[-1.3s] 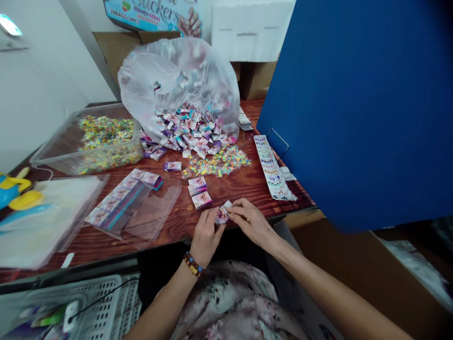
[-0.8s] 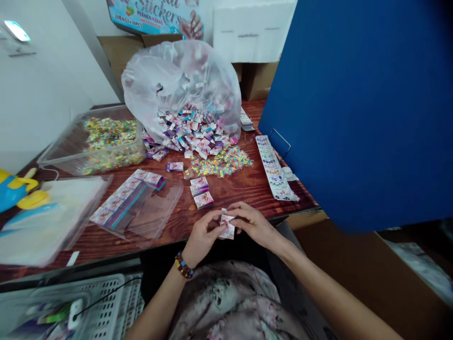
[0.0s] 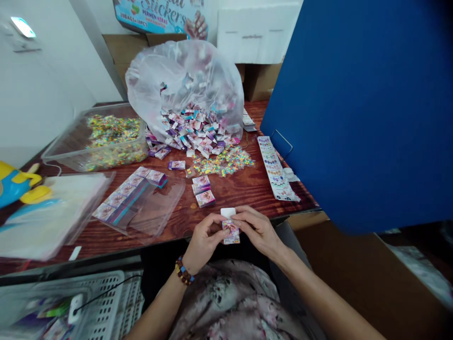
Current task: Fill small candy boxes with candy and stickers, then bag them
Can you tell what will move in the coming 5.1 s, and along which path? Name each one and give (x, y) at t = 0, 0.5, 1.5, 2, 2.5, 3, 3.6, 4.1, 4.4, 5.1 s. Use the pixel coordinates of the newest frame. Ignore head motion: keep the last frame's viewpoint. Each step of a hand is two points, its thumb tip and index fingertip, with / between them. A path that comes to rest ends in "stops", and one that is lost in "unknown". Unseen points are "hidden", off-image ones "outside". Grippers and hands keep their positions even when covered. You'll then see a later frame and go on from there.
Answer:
purple candy box: (231, 231) (233, 233) (232, 235) (215, 212) (205, 196) stops
nail sticker strip: (278, 179) (278, 179) (278, 179) (278, 179) (278, 179) (279, 178) (280, 177) (242, 198) (236, 203) (236, 202)
left hand: (230, 231)/(229, 223) (232, 231)/(223, 222) (230, 232)/(229, 220) (219, 223)/(211, 204) (203, 202)/(196, 189) (202, 203)/(191, 190) (207, 204)/(204, 194) (235, 190)/(235, 198) (236, 198)/(236, 197) (231, 202)/(233, 198)
right hand: (237, 222)/(230, 223) (234, 218)/(231, 223) (235, 225)/(227, 224) (220, 208)/(222, 208) (264, 165)/(259, 162) unknown

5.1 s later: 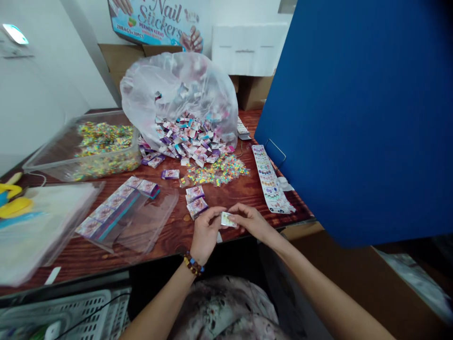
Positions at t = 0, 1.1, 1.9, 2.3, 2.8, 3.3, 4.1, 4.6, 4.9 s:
nail sticker strip: (229, 219) (226, 218) (223, 207) (218, 188) hidden hidden (242, 192) (237, 214) (231, 216)
small clear candy packet: hidden (236, 200) (224, 216) (221, 203) hidden hidden (237, 203) (237, 224) hidden
blue candy box: hidden hidden hidden hidden (178, 146) (177, 147) (233, 231) (228, 225) (230, 226)
left hand: (224, 216)/(226, 211) (227, 215)/(225, 213) (221, 211)/(223, 207) (215, 196)/(220, 190) (180, 149)/(177, 150) (173, 152)/(174, 149) (224, 239)/(228, 230) (223, 234)/(228, 216) (224, 234)/(228, 218)
right hand: (229, 217)/(230, 217) (236, 197)/(240, 198) (226, 212)/(225, 210) (223, 196)/(222, 201) unknown

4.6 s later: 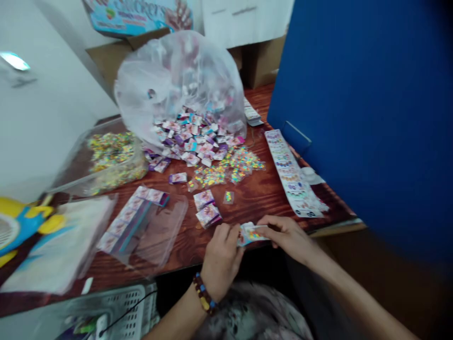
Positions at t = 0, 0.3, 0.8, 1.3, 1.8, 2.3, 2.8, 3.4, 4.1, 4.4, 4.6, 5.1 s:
blue candy box: (245, 235) (248, 237) (250, 240) (246, 235) (253, 243) (251, 241) (254, 249) (254, 255) (256, 254) (256, 261) (252, 261) (243, 222)
left hand: (240, 245)/(244, 225) (241, 246)/(244, 227) (241, 248)/(246, 231) (244, 242)/(248, 226) (253, 245)/(252, 227) (252, 246)/(246, 231) (253, 251)/(243, 235) (253, 258)/(247, 238) (257, 254)/(251, 236) (259, 262)/(253, 246) (257, 264)/(252, 250) (234, 244)/(237, 231)
right hand: (258, 229)/(259, 235) (247, 234)/(247, 237) (249, 235)/(250, 237) (252, 234)/(244, 235) (259, 237)/(254, 236) (256, 240)/(252, 229) (258, 232)/(256, 237) (256, 240)/(251, 241) (261, 243)/(251, 244) (262, 249)/(254, 252) (259, 255)/(252, 255) (245, 217)/(246, 215)

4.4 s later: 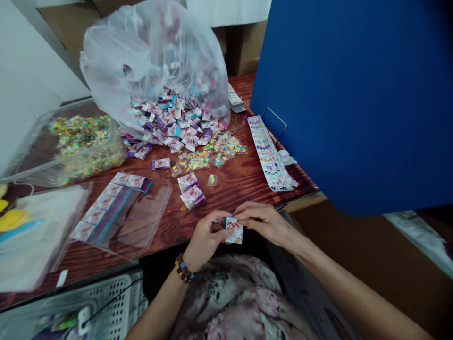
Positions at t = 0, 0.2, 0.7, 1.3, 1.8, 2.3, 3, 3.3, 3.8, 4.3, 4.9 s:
blue candy box: (234, 230) (231, 231) (223, 200) (215, 165) (210, 178) stops
pile of candy packets: (212, 153) (212, 153) (212, 153) (212, 153) (212, 153) (219, 142) (224, 138) (229, 138) (234, 136) stops
left hand: (236, 230)/(232, 219) (235, 232)/(231, 222) (214, 219)/(218, 207) (207, 206)/(212, 197) (174, 166)/(178, 167) unknown
right hand: (239, 218)/(233, 222) (236, 224)/(231, 225) (225, 195)/(226, 193) (221, 160)/(222, 160) (215, 169)/(215, 173) (207, 159)/(203, 155) (188, 157)/(183, 155) (214, 155)/(210, 154) (200, 140)/(203, 143) (183, 129)/(184, 133) (203, 145)/(204, 152)

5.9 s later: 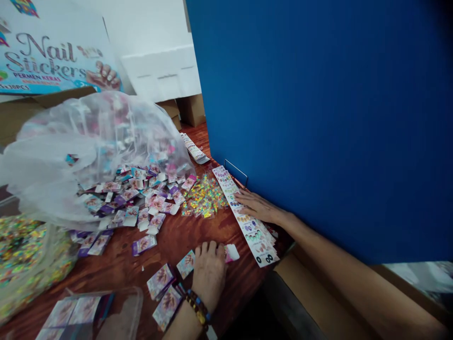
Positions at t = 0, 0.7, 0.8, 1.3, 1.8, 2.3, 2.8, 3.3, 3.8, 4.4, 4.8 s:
pink candy box: (229, 253) (224, 256) (224, 256) (224, 256) (224, 256) (224, 256) (224, 256) (224, 256) (224, 256) (220, 245) (219, 246)
nail sticker strip: (256, 237) (238, 214) (233, 230) (218, 246) (220, 236) (213, 240) (205, 237) (216, 240) (224, 234) (232, 240) (229, 241)
small clear candy packet: hidden hidden hidden hidden hidden hidden (219, 212) (220, 241) (223, 236) (232, 242) (229, 243)
left hand: (224, 263)/(224, 246) (224, 231)/(220, 215) (227, 228)/(227, 225) (219, 233)/(220, 230) (217, 237)/(220, 234) (213, 238)/(209, 230) (206, 235)/(200, 228) (217, 236)/(212, 228) (220, 241)/(217, 228) (219, 256)/(219, 238) (216, 255)/(219, 238)
right hand: (239, 209)/(232, 198) (239, 192)/(242, 199) (235, 193)/(238, 201) (228, 248)/(219, 243) (223, 227)/(224, 231) (213, 227)/(218, 233) (220, 212)/(223, 220) (221, 236)/(227, 241) (226, 229)/(230, 232) (234, 235)/(237, 238) (228, 235)/(232, 239)

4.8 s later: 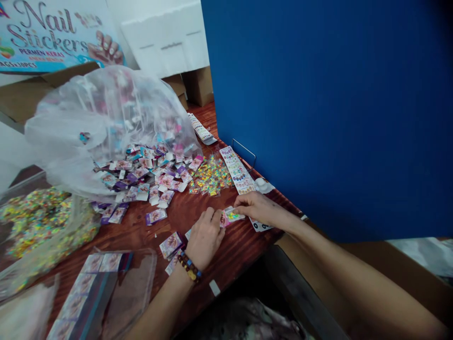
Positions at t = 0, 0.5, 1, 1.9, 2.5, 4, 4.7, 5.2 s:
pink candy box: (224, 218) (224, 218) (224, 216) (219, 221) (225, 234) (231, 247) (231, 246) (197, 226)
left hand: (220, 226)/(224, 212) (223, 225)/(226, 214) (222, 222)/(225, 209) (218, 222)/(214, 209) (224, 231)/(223, 221) (230, 243)/(227, 226) (232, 242)/(229, 228) (195, 232)/(196, 220)
right hand: (233, 209)/(236, 213) (230, 211)/(232, 213) (230, 212)/(228, 211) (231, 210)/(225, 205) (228, 221)/(222, 220) (237, 236)/(224, 230) (234, 237)/(232, 236) (244, 220)/(238, 216)

